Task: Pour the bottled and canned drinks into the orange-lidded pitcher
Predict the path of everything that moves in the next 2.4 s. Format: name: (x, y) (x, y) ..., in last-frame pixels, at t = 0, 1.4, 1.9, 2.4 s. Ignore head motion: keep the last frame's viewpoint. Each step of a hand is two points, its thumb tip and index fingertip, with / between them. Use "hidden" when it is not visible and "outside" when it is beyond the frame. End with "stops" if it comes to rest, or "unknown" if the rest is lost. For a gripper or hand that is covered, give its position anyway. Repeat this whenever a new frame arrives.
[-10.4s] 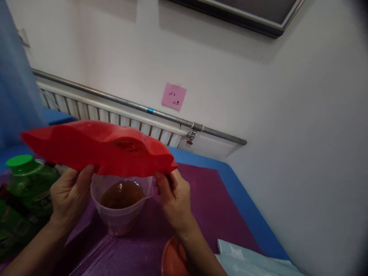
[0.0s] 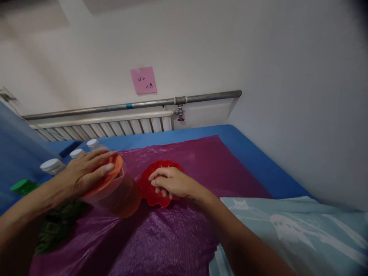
right hand: (156, 183)/(150, 183) (176, 151)/(170, 155) (172, 127)/(161, 142) (168, 143)/(166, 158)

